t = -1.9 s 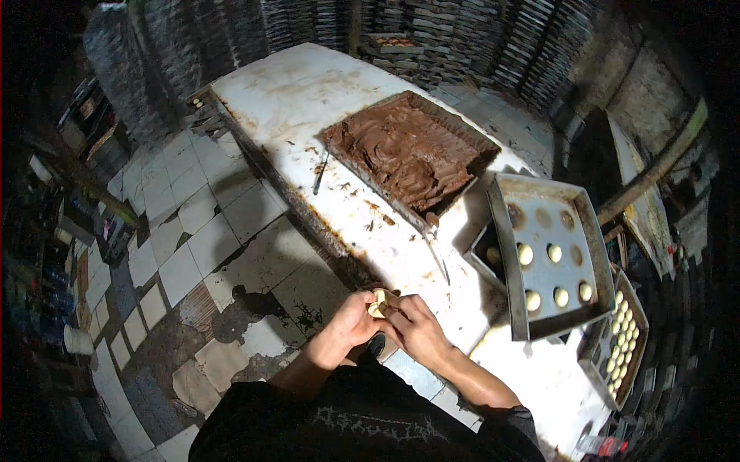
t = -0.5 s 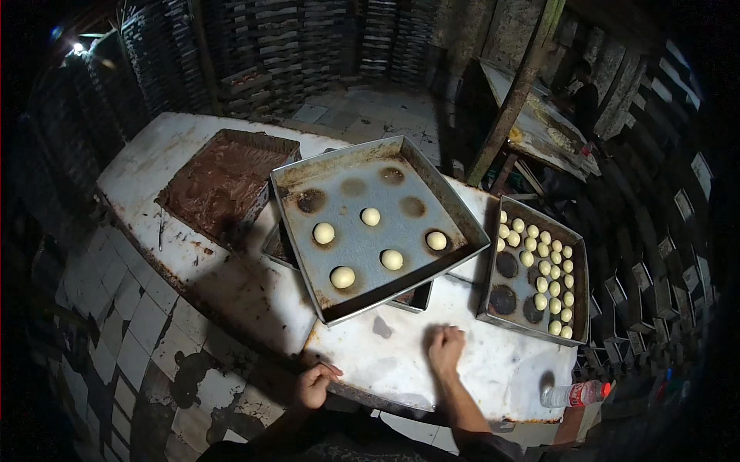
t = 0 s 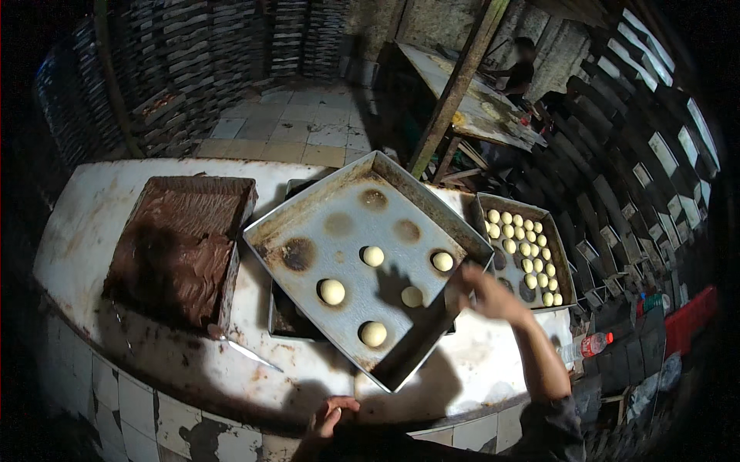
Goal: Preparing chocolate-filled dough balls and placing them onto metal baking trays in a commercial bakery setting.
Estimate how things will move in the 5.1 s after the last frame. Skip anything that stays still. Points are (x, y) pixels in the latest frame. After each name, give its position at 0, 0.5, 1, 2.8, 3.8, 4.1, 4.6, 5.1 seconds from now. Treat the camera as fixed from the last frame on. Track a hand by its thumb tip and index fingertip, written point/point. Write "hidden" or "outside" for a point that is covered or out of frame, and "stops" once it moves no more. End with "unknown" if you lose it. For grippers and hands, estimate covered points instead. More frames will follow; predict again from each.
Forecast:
pale dough ball: hidden hidden hidden (229, 385) (168, 342) (193, 410) outside hidden
chocolate-coated metal spoon: (243, 349) hidden hidden (263, 338) (230, 334) (250, 330) stops
left hand: (341, 409)/(354, 401) (349, 417)/(361, 410) (438, 397)/(445, 390) (226, 392)/(233, 380) (157, 358)/(165, 333) (191, 414)/(195, 397) outside (369, 446)/(362, 432)
right hand: (458, 304)/(457, 288) (492, 238)/(499, 234) (531, 265)/(533, 264) (274, 358)/(276, 351) (251, 353)/(248, 336) (234, 372)/(233, 361) outside outside/(377, 461)

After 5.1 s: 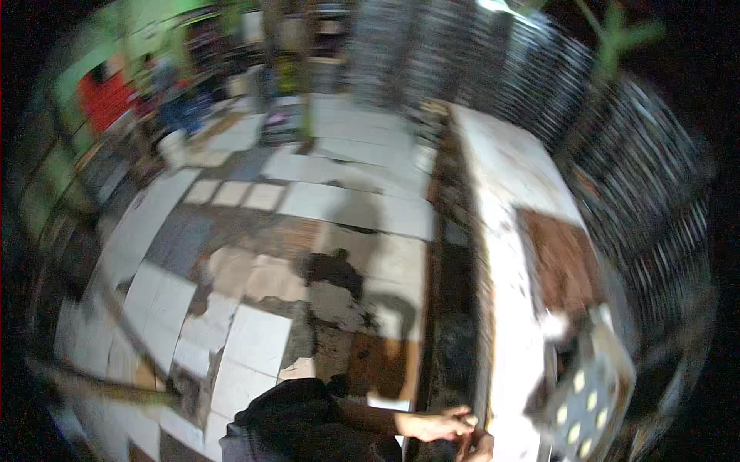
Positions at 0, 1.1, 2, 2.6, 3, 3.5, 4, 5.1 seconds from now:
pale dough ball: hidden hidden hidden hidden (454, 435) (438, 381) (509, 331) (515, 287)
chocolate-coated metal spoon: (533, 322) (533, 322) (533, 322) (533, 322) (533, 322) (538, 324) (557, 290) (536, 322)
left hand: (469, 426)/(473, 419) (489, 441)/(498, 441) (502, 397)/(507, 397) outside/(487, 460) (474, 431)/(477, 439) (450, 377)/(455, 374) (519, 323)/(524, 317) (524, 269)/(532, 265)
right hand: (471, 439)/(475, 433) outside (599, 345)/(594, 350) outside outside (524, 337)/(539, 340) (550, 302)/(549, 300) (527, 342)/(536, 334)

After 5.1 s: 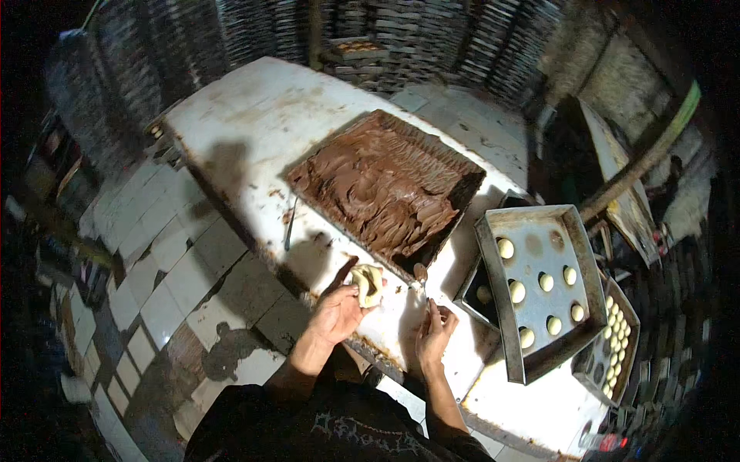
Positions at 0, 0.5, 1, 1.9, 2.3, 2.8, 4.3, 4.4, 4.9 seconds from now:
pale dough ball: (367, 285) (385, 367) (458, 406) hidden hidden (536, 244) stops
pale dough ball: hidden hidden hidden hidden hidden hidden (386, 385) (375, 359) (357, 310)
chocolate-coated metal spoon: (424, 289) (428, 305) (428, 305) (428, 305) (428, 305) (428, 305) (426, 279) (405, 303) (396, 241)
left hand: (355, 289)/(362, 262) (382, 367)/(403, 360) (458, 411)/(472, 407) (474, 407)/(478, 398) (455, 382)/(466, 373) (420, 380)/(429, 375) (391, 394)/(385, 378) (393, 371)/(387, 356) (351, 323)/(354, 302)
right hand: (433, 316)/(436, 302) (398, 396)/(400, 389) (462, 448)/(471, 439) (544, 390)/(537, 395) (574, 356)/(573, 346) (579, 280)/(586, 269) (419, 297)/(432, 291) (408, 308)/(411, 300) (409, 247)/(408, 248)

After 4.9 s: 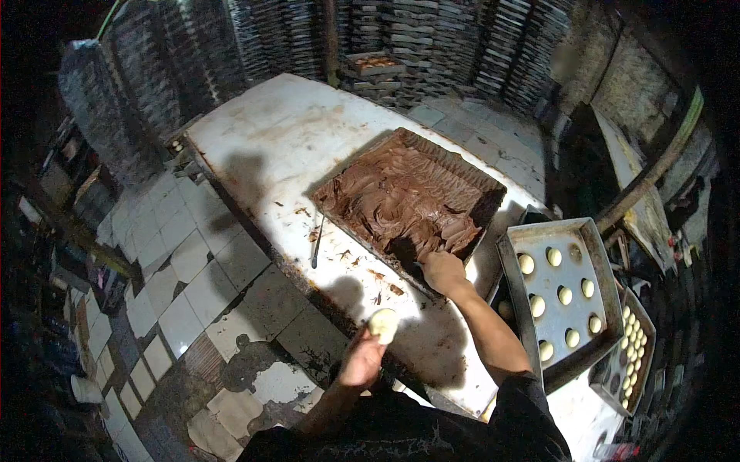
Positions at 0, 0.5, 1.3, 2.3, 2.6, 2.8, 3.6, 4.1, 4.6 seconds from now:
pale dough ball: (383, 326) (375, 276) (445, 408) (559, 418) (570, 379) (576, 352) (580, 250) (574, 246) (574, 246)
chocolate-coated metal spoon: (419, 259) (419, 293) (449, 328) stops
left hand: (377, 339)/(380, 319) (347, 280)/(372, 266) (440, 405)/(445, 380) (553, 423)/(558, 407) (529, 418)/(535, 400) (483, 426)/(480, 410) (457, 405)/(458, 393) outside/(551, 459) unknown
right hand: (432, 265)/(431, 265) (432, 328)/(434, 313) (460, 411)/(463, 402) (554, 440)/(561, 430) (543, 412)/(542, 411) (556, 417)/(558, 417) (578, 247)/(578, 238) outside/(574, 461) unknown

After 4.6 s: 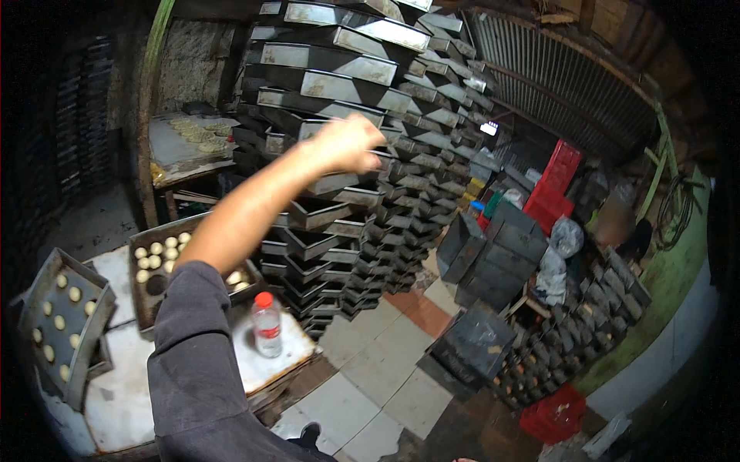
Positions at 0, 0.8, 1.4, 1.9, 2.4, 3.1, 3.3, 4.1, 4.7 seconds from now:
left hand: (373, 163)/(374, 143) (335, 79)/(321, 78) unknown
right hand: outside (412, 6)/outside (300, 175)/(267, 117) (237, 67)/(236, 27) (78, 317)/(77, 260) (108, 338)/(106, 318) (104, 329)/(106, 320) (156, 269)/(159, 269) unknown

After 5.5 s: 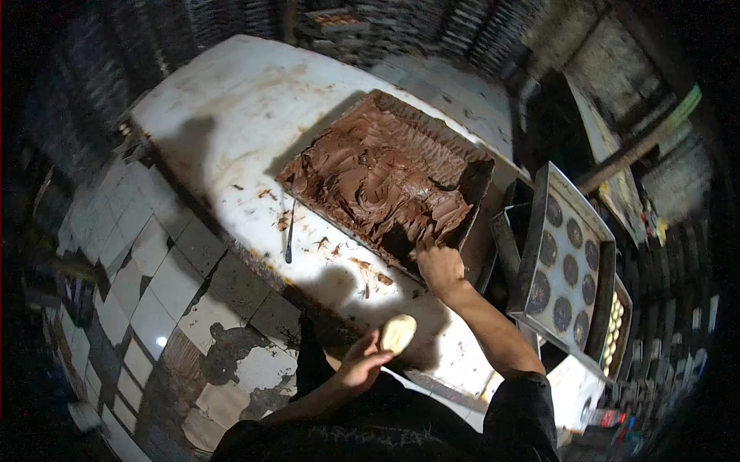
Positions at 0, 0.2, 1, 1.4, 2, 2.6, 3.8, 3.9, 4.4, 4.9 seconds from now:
pale dough ball: (398, 334) (353, 288) (398, 366) (408, 408) (543, 393) hidden (560, 309) stops
pale dough ball: hidden hidden hidden hidden hidden hidden hidden hidden (520, 399) (422, 430)
chocolate-coated metal spoon: (416, 249) (402, 265) (423, 306) stops
left hand: (389, 357)/(397, 328) (331, 298)/(361, 284) (403, 361)/(385, 331) (406, 404)/(408, 385) (535, 398)/(536, 386) (481, 409)/(481, 400) (500, 401)/(502, 405) (507, 398)/(508, 402) (520, 402)/(520, 393) (420, 437)/(422, 413)
right hand: (426, 259)/(429, 258) (419, 273)/(421, 270) (396, 350)/(392, 344) (417, 416)/(423, 408) (528, 423)/(534, 414) (546, 369)/(544, 371) (603, 344)/(602, 344) (596, 345)/(596, 345) (525, 422)/(529, 413) (464, 349)/(474, 337)

